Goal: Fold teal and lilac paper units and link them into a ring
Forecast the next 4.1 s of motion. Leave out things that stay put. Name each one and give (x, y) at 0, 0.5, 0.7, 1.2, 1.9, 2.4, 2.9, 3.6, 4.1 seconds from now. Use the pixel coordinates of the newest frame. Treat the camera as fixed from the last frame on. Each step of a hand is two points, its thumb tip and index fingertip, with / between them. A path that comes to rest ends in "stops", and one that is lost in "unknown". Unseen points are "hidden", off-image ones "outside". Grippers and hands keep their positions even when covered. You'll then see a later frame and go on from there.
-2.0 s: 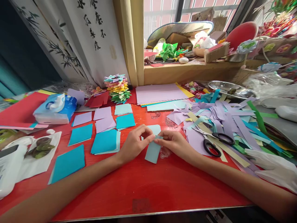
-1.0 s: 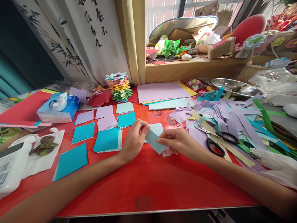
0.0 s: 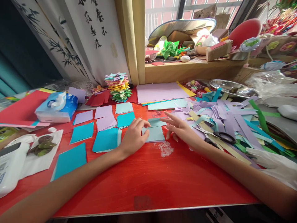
light teal paper sheet: hidden hidden hidden hidden hidden hidden hidden (158, 144) (157, 133)
small stack of teal and lilac paper squares: (154, 134) (156, 134) (156, 136) (157, 137) (158, 141) (157, 140) (158, 142) (157, 145) (156, 146)
left hand: (149, 130)/(151, 128) (155, 143)/(157, 132) (153, 145)/(158, 136) (149, 146)/(158, 139) (152, 150)/(157, 132) (151, 149)/(157, 131) (151, 152)/(158, 134) (150, 152)/(159, 144) (146, 134)/(153, 132)
right hand: (167, 126)/(165, 111) (165, 129)/(162, 110) (164, 129)/(161, 109) (163, 122)/(161, 116) (164, 122)/(158, 124) (164, 123)/(159, 126) (164, 125)/(159, 127) (163, 127)/(158, 128) (167, 119)/(169, 134)

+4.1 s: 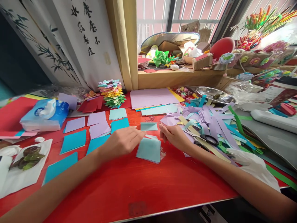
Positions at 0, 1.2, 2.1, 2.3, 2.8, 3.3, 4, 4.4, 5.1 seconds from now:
light teal paper sheet: (150, 139) (148, 136) (147, 138) (148, 137) (147, 145) (146, 155) (149, 150) (150, 151) (149, 160)
left hand: (140, 141)/(146, 138) (148, 139)/(147, 131) (148, 140)/(147, 133) (148, 140)/(147, 134) (149, 140)/(148, 142) (149, 142)/(148, 147) (145, 136)/(146, 142) (146, 136)/(145, 144) (149, 142)/(148, 147)
right hand: (159, 125)/(161, 139) (155, 134)/(154, 137) (154, 135)/(155, 139) (154, 135)/(155, 140) (151, 140)/(155, 144) (149, 145)/(152, 151) (151, 138)/(153, 143) (151, 139)/(155, 144) (147, 148)/(150, 155)

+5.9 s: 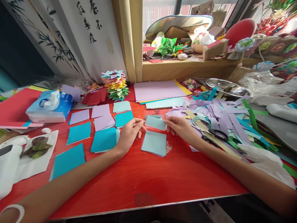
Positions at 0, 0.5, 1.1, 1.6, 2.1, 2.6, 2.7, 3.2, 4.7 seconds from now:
light teal paper sheet: (155, 143) (155, 143) (155, 143) (155, 143) (157, 146) (158, 143) (156, 141) (154, 133) (153, 130)
left hand: (143, 121)/(145, 124) (142, 121)/(145, 124) (142, 124)/(145, 123) (147, 126)/(147, 121) (160, 157)/(166, 142) (156, 144)/(161, 143) (152, 137)/(157, 136) (153, 137)/(153, 135) (154, 132)/(153, 125)
right hand: (165, 121)/(167, 129) (167, 115)/(166, 118) (169, 115)/(167, 120) (166, 118)/(164, 118) (166, 118)/(164, 115) (169, 115)/(168, 126) (166, 117)/(169, 136) (159, 133)/(154, 135) (158, 130)/(159, 136)

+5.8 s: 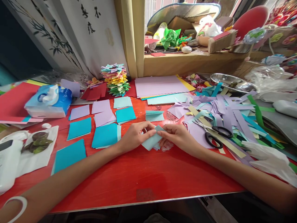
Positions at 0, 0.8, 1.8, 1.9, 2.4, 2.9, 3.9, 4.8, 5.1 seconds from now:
light teal paper sheet: (153, 139) (156, 151) (151, 126) (155, 129) (156, 118) (154, 117) stops
light teal paper sheet: hidden hidden (153, 138) (153, 138) (153, 138) (153, 138) (158, 143) (157, 125) (157, 129)
left hand: (156, 131)/(154, 134) (158, 134)/(154, 137) (145, 116)/(144, 118) (145, 115)/(145, 119) (143, 114)/(144, 120) (145, 116)/(146, 123) (155, 153)/(162, 143) (154, 129)/(155, 129) (153, 125)/(153, 128)
right hand: (158, 132)/(160, 137) (156, 137)/(158, 143) (163, 128)/(159, 125) (167, 126)/(162, 125) (168, 116)/(168, 115) (166, 121)/(171, 121) (168, 118)/(173, 119) (163, 127)/(161, 128) (161, 127)/(154, 127)

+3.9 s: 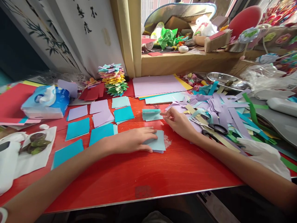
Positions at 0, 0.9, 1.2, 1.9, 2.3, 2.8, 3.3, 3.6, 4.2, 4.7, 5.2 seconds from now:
light teal paper sheet: (156, 141) (154, 123) (154, 128) (153, 124) (152, 125) (152, 127) (153, 141) (154, 139) (155, 148) (150, 126) (157, 118)
left hand: (153, 151)/(160, 142) (152, 127)/(153, 128) (151, 124)/(151, 127) (153, 126)/(151, 121) (152, 125)/(150, 122) (152, 125)/(152, 125) (155, 129)/(152, 135) (154, 128)/(151, 133) (156, 129)/(153, 135) (143, 116)/(142, 120) (142, 117)/(143, 117)
right hand: (166, 117)/(170, 118) (160, 125)/(158, 126) (158, 126)/(152, 125) (161, 123)/(158, 124) (159, 126)/(154, 122) (158, 127)/(157, 127) (157, 130)/(154, 120) (157, 126)/(157, 131) (154, 134)/(157, 140) (157, 126)/(159, 132) (166, 112)/(164, 112)

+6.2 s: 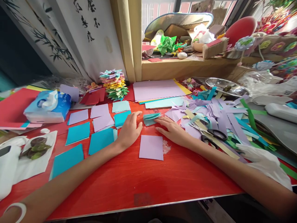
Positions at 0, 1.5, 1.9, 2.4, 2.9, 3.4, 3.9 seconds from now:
lilac paper sheet: (151, 147) (160, 131) (158, 131) (156, 128) stops
left hand: (141, 122)/(144, 114) (151, 134)/(156, 130) (155, 132)/(153, 135) (154, 131)/(153, 123) (154, 131)/(152, 123) stops
right hand: (158, 127)/(154, 121) (161, 123)/(158, 135) (161, 125)/(154, 128) (161, 127)/(157, 122) (160, 129)/(157, 123) (162, 127)/(159, 125) (162, 126)/(162, 130)

